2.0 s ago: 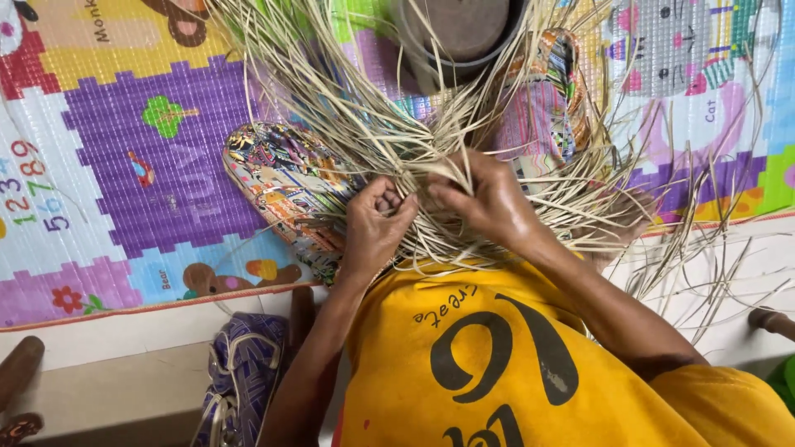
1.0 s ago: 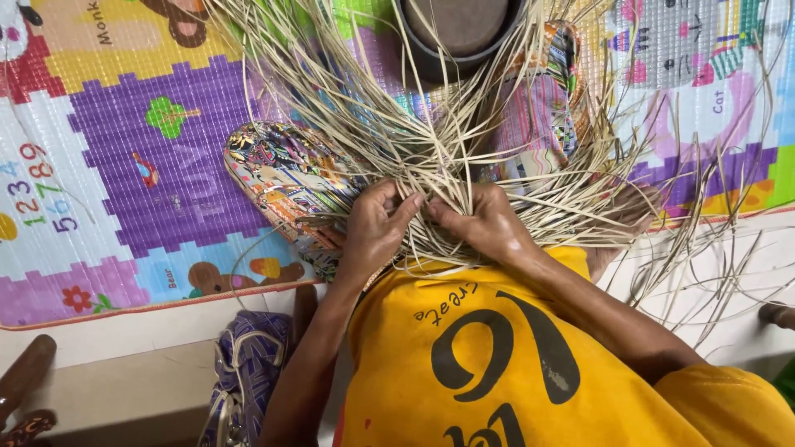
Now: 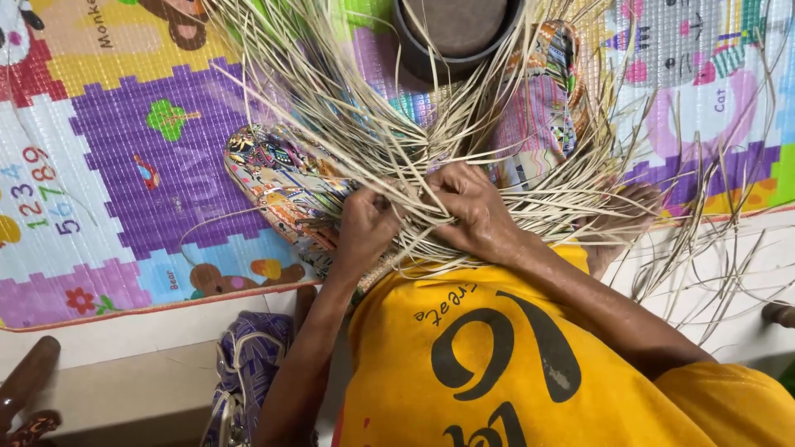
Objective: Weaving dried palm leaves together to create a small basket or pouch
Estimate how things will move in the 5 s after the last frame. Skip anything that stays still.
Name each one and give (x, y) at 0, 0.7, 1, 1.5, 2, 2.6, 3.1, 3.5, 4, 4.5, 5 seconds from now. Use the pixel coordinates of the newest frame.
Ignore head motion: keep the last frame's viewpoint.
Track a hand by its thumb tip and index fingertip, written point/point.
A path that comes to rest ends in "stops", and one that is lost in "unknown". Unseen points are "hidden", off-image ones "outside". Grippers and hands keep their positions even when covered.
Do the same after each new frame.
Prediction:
partly woven dried palm leaf basket: (416, 196) (417, 194) (417, 193) (421, 192) (422, 187) (419, 193) (417, 187) (416, 179) (416, 184) (411, 177) (409, 175)
left hand: (414, 198)/(413, 198) (414, 201)/(410, 213) (414, 200)/(410, 214) (415, 202)/(417, 201) (420, 210)/(412, 208) (406, 196)/(398, 192) (405, 190)/(397, 199) (404, 182)/(397, 193) (406, 175)/(396, 165) (402, 172)/(397, 166) (405, 178)/(398, 175)
right hand: (421, 219)/(425, 207) (429, 223)/(432, 228) (421, 215)/(438, 219) (421, 220)/(425, 229) (423, 191)/(426, 190) (443, 202)/(442, 198) (529, 174)/(519, 166) unknown

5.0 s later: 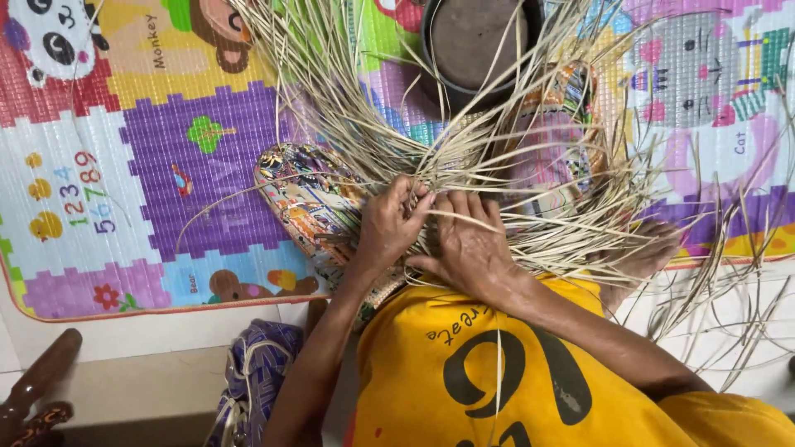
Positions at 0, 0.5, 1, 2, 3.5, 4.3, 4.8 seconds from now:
partly woven dried palm leaf basket: (432, 192) (438, 195) (422, 203) (415, 196) (415, 205) (421, 203) (425, 205)
left hand: (428, 195)/(421, 191) (435, 203)/(428, 195) (332, 123)/(341, 131) (388, 198)/(393, 218) (404, 198)/(414, 216) stops
right hand: (411, 265)/(440, 196) (410, 263)/(439, 220) (432, 253)/(439, 251) (415, 245)/(422, 236) (425, 217)/(428, 213) (436, 211)/(440, 207) (462, 266)/(465, 266)

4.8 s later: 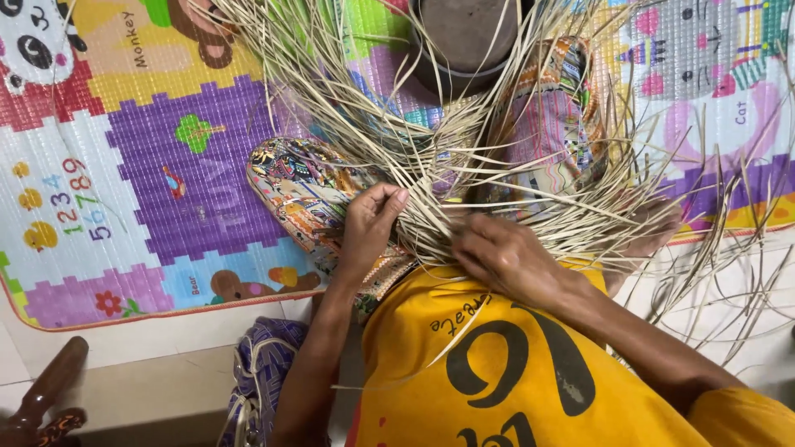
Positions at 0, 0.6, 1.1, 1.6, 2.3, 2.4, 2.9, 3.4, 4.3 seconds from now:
partly woven dried palm leaf basket: (421, 194) (424, 190) (416, 189) (421, 186) (455, 173) (466, 188) (428, 188) (421, 182) (425, 202)
left hand: (404, 192)/(411, 206) (402, 200)/(406, 207) (394, 190)/(404, 204) (410, 183)/(409, 186) (445, 207)/(438, 177) (467, 190)/(432, 180) (411, 176)/(426, 183) (407, 203)/(405, 199) (394, 202)/(400, 208)
right hand: (462, 254)/(464, 254) (671, 196)/(694, 177) (423, 218)/(421, 190) (433, 197)/(425, 173) (401, 226)/(413, 220) (341, 329)/(358, 329) (441, 194)/(437, 188) (429, 194)/(426, 188) (452, 237)/(446, 226)

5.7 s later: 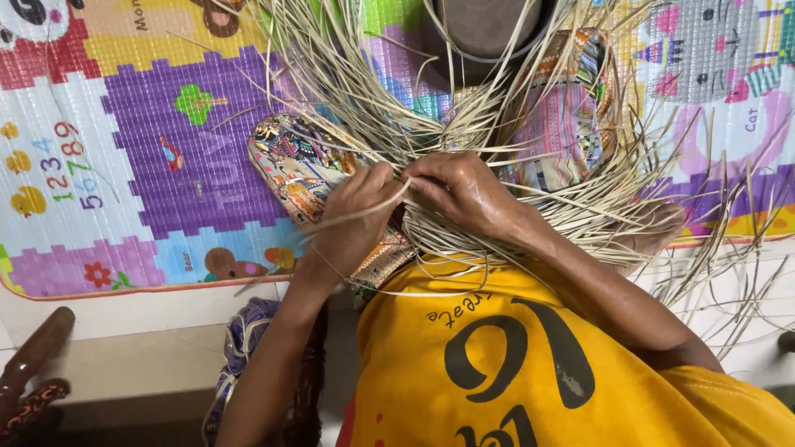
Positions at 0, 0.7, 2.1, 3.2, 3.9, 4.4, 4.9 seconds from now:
partly woven dried palm leaf basket: (414, 192) (413, 198) (412, 198) (427, 191) (431, 189) (441, 193) (436, 186)
left hand: (396, 193)/(399, 189) (392, 199)/(408, 197) (418, 198)/(416, 192) (422, 194)/(424, 202) (427, 191)/(426, 195) (431, 191)/(422, 211) (430, 187)/(427, 187)
right hand: (412, 184)/(401, 184) (427, 227)/(419, 225) (402, 187)/(412, 189) (426, 208)/(427, 208) (434, 204)/(442, 198) (437, 225)/(441, 224) (446, 169)/(462, 143)

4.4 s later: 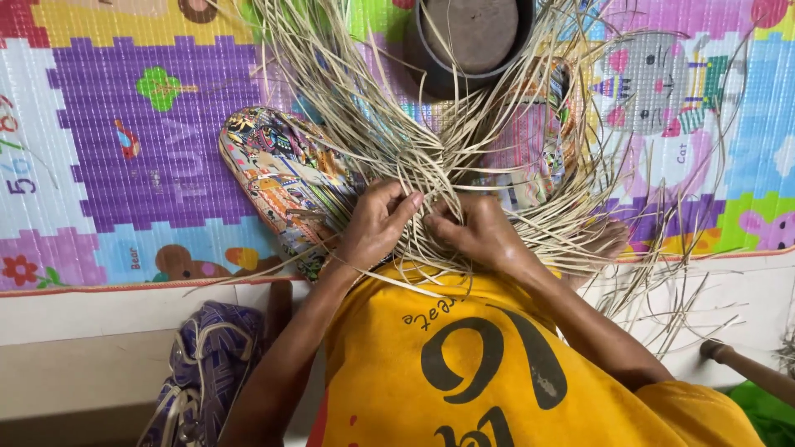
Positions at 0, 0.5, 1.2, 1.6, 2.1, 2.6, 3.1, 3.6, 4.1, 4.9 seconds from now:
partly woven dried palm leaf basket: (427, 199) (426, 191) (419, 186) (420, 188) (428, 191) (430, 196) (441, 185) (412, 192) (422, 185) (433, 181)
left hand: (418, 196)/(407, 216) (417, 193)/(414, 192) (412, 198)/(416, 192) (410, 196)/(419, 174) (417, 180)/(417, 189) (424, 195)/(420, 196) (421, 192)/(413, 198) (411, 186)/(406, 190) (415, 174)/(390, 189) (405, 184)/(384, 206)
right hand: (424, 228)/(427, 228) (439, 173)/(455, 151) (414, 200)/(416, 185) (415, 198)/(420, 195) (466, 206)/(465, 207) (433, 222)/(432, 214) (464, 153)/(470, 149) (419, 212)/(425, 207) (437, 195)/(446, 201) (456, 161)/(461, 153)

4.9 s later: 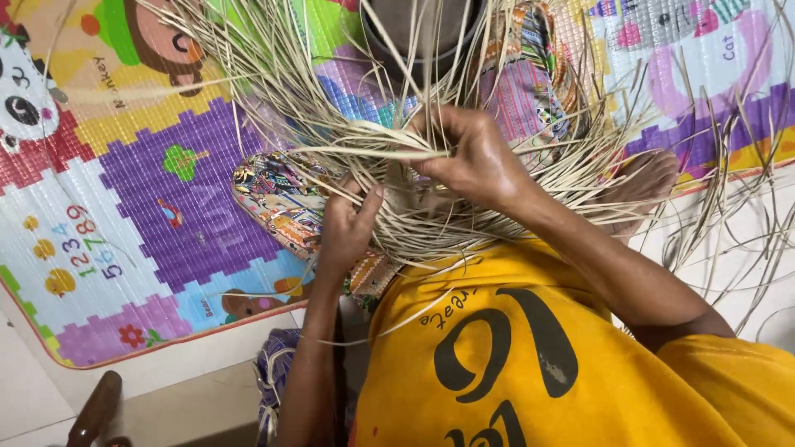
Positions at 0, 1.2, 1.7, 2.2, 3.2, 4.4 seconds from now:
partly woven dried palm leaf basket: (400, 186) (382, 195) (383, 193) (390, 197) (392, 201) (395, 194)
left hand: (381, 192)/(367, 220) (363, 181)/(353, 190) (364, 176)/(348, 191) (378, 185)/(365, 198) (386, 184)/(378, 216) (383, 186)/(380, 223)
right hand: (406, 165)/(411, 154) (391, 198)/(404, 204) (399, 186)/(406, 193) (410, 194)/(407, 190) (386, 178)/(375, 168) (406, 181)/(399, 175)

